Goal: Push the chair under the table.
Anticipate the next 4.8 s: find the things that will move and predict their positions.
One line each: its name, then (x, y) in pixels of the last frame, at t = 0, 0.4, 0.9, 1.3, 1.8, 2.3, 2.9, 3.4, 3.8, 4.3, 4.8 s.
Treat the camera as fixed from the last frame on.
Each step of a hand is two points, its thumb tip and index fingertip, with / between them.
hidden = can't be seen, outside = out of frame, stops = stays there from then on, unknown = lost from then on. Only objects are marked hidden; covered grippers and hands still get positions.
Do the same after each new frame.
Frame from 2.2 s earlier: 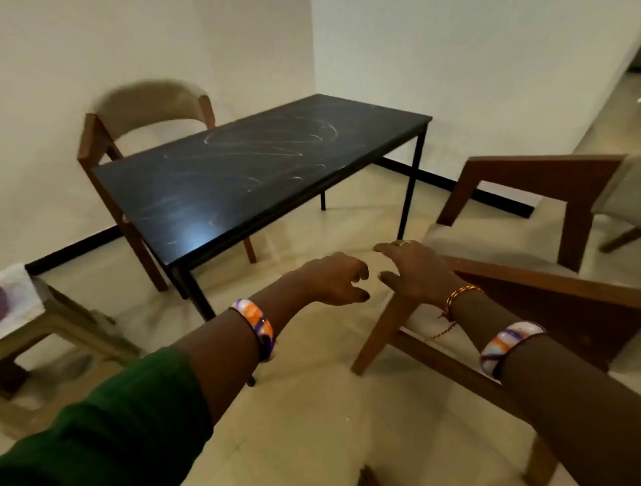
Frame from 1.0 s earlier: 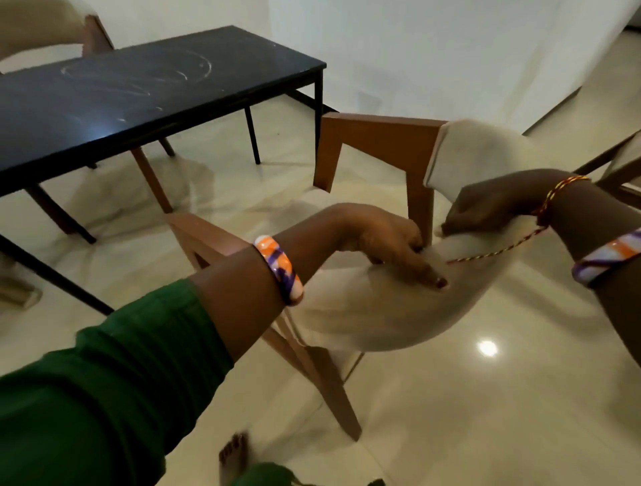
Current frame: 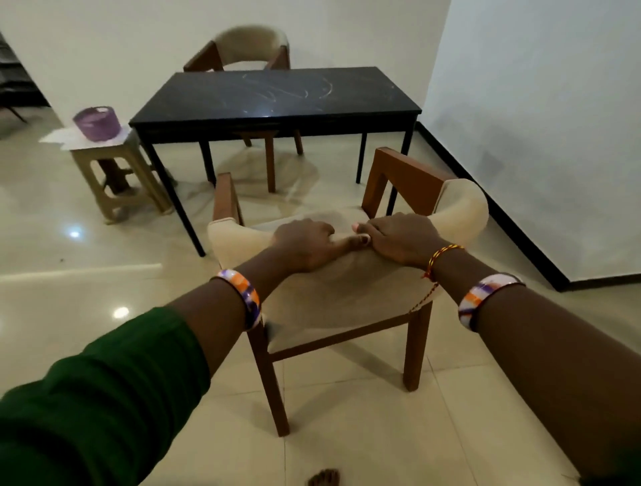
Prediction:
wooden armchair with beige upholstery: (346, 281) (360, 285) (353, 274) (324, 262) (306, 242) (300, 230) (291, 213) (293, 216) (299, 230) (253, 218) (253, 218)
left hand: (363, 240)/(331, 243) (338, 224)/(325, 241) (319, 221)/(312, 237) (278, 198)/(276, 215) (250, 171)/(253, 188) (239, 153)/(243, 171) (228, 132)/(232, 150) (227, 132)/(232, 148) (300, 137)/(290, 147) (378, 154)/(370, 146) (362, 140)/(351, 135)
right hand: (353, 220)/(363, 232) (395, 238)/(381, 232) (422, 204)/(413, 219) (377, 191)/(379, 209) (340, 170)/(344, 186) (323, 152)/(328, 169) (305, 134)/(311, 149) (305, 133)/(310, 147) (307, 132)/(312, 151) (370, 135)/(359, 135) (373, 136)/(358, 124)

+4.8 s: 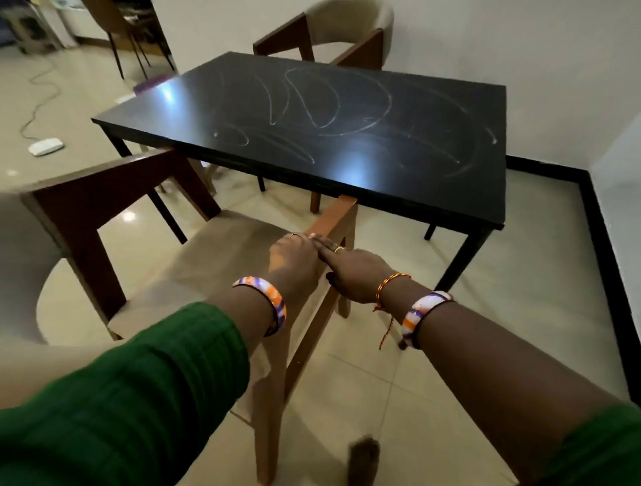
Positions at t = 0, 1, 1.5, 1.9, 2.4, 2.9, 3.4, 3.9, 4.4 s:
wooden armchair with beige upholstery: (330, 38) (330, 38) (330, 38) (330, 38) (330, 38) (343, 59) (337, 61) (353, 61) (381, 63)
left hand: (311, 263)/(300, 242) (612, 183)/(595, 181) (562, 105)/(548, 106) (508, 58)/(498, 62) (433, 46)/(426, 52) (367, 37)/(356, 38) (363, 39)/(356, 45) (390, 37)/(382, 44) (428, 35)/(423, 43)
right hand: (325, 268)/(308, 233) (632, 190)/(628, 195) (568, 106)/(563, 113) (508, 62)/(503, 68) (446, 48)/(437, 52) (382, 40)/(368, 31) (373, 43)/(365, 37) (398, 40)/(389, 34) (436, 40)/(428, 35)

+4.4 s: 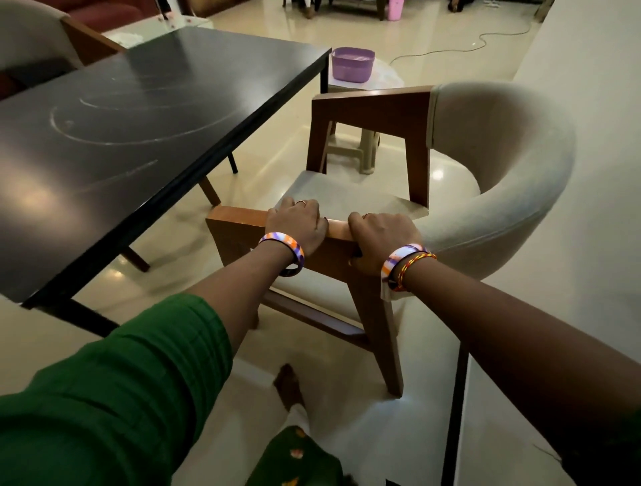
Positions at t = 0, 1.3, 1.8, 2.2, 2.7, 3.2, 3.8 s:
wooden armchair with beige upholstery: (386, 205) (353, 205) (347, 202) (349, 221) stops
left hand: (324, 211)/(313, 212) (258, 193)/(255, 207) (252, 190)/(251, 205) (316, 194)/(312, 206) (420, 161)/(415, 172) (402, 147)/(390, 159) (363, 98)/(359, 107)
right hand: (349, 248)/(353, 222) (256, 220)/(283, 211) (250, 216)/(280, 206) (311, 190)/(329, 198) (406, 144)/(410, 145) (393, 133)/(390, 137) (363, 102)/(347, 95)

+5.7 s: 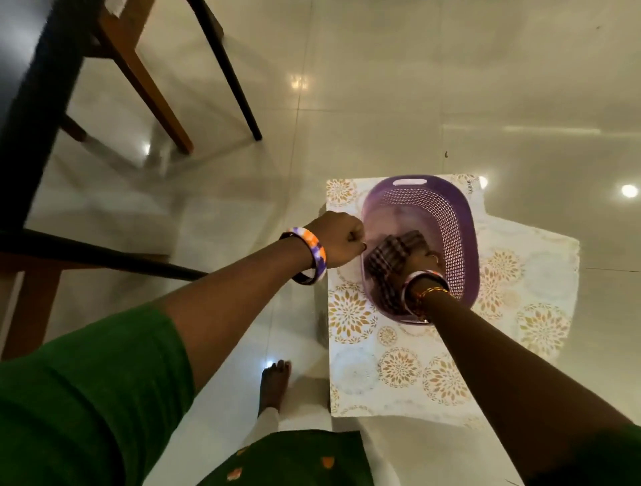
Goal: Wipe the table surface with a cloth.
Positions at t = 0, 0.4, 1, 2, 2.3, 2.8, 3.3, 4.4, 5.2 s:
purple and white checked cloth: (394, 266) (394, 270) (249, 155) outside outside outside outside outside outside
left hand: (363, 241)/(357, 243) (361, 244)/(356, 247) (209, 110)/(216, 119) outside outside outside outside outside outside
right hand: (394, 272)/(418, 255) (399, 264)/(414, 251) (206, 100)/(229, 126) outside outside outside outside outside outside

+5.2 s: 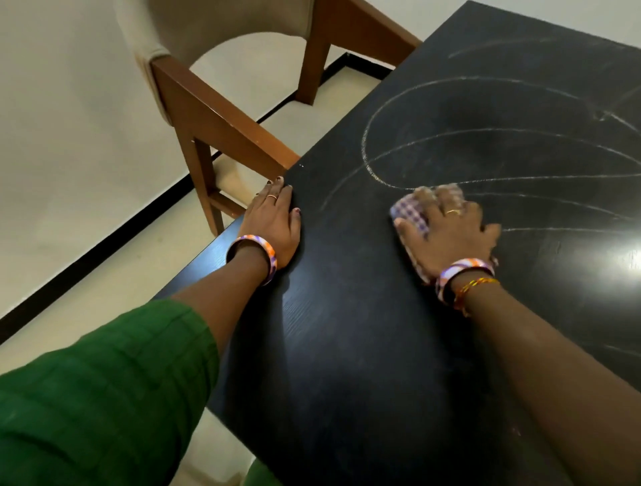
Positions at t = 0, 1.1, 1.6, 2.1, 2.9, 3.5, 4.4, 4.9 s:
purple and white checked cloth: (436, 220) (423, 172) (419, 171) (412, 151) (378, 107) (357, 121) (352, 121) (308, 170)
left hand: (296, 206)/(286, 181) (299, 201)/(288, 175) (315, 192)/(307, 155) (325, 144)/(311, 144) (330, 128)/(324, 154) (330, 127)/(325, 149) (275, 169)/(276, 152) (200, 230)/(208, 248)
right hand: (403, 212)/(423, 186) (396, 168)/(415, 150) (394, 161)/(415, 146) (390, 140)/(410, 125) (358, 100)/(373, 90) (337, 117)/(347, 102) (326, 123)/(341, 112) (280, 164)/(296, 150)

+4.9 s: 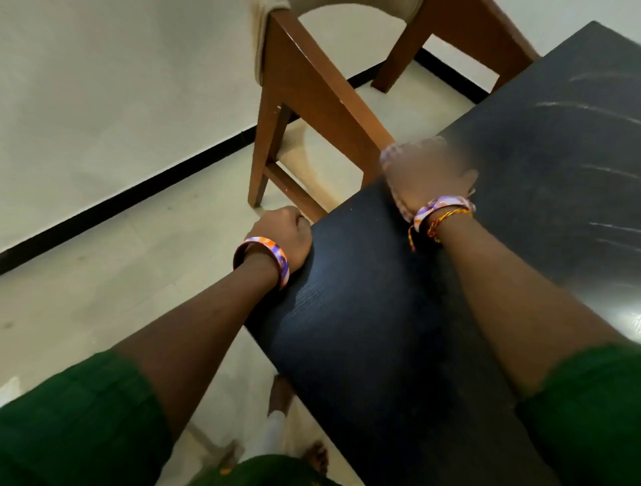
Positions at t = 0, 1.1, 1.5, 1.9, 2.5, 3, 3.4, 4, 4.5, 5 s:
purple and white checked cloth: (416, 170) (323, 371) (390, 429) (465, 439) (484, 357) (474, 284) (455, 229) (471, 234) (586, 327) outside
left hand: (298, 210)/(299, 230) (216, 311)/(245, 304) (295, 355)/(276, 346) (370, 423)/(333, 367) (383, 317)/(367, 292) (381, 296)/(355, 256) (383, 294)/(355, 254) (382, 295)/(355, 254) (378, 305)/(352, 265) outside/(481, 435)
right hand: (392, 158)/(405, 145) (279, 396)/(273, 331) (372, 457)/(373, 383) (431, 461)/(446, 396) (469, 364)/(471, 316) (451, 293)/(453, 253) (432, 231)/(436, 204) (444, 235)/(452, 203) (546, 319)/(564, 282) outside

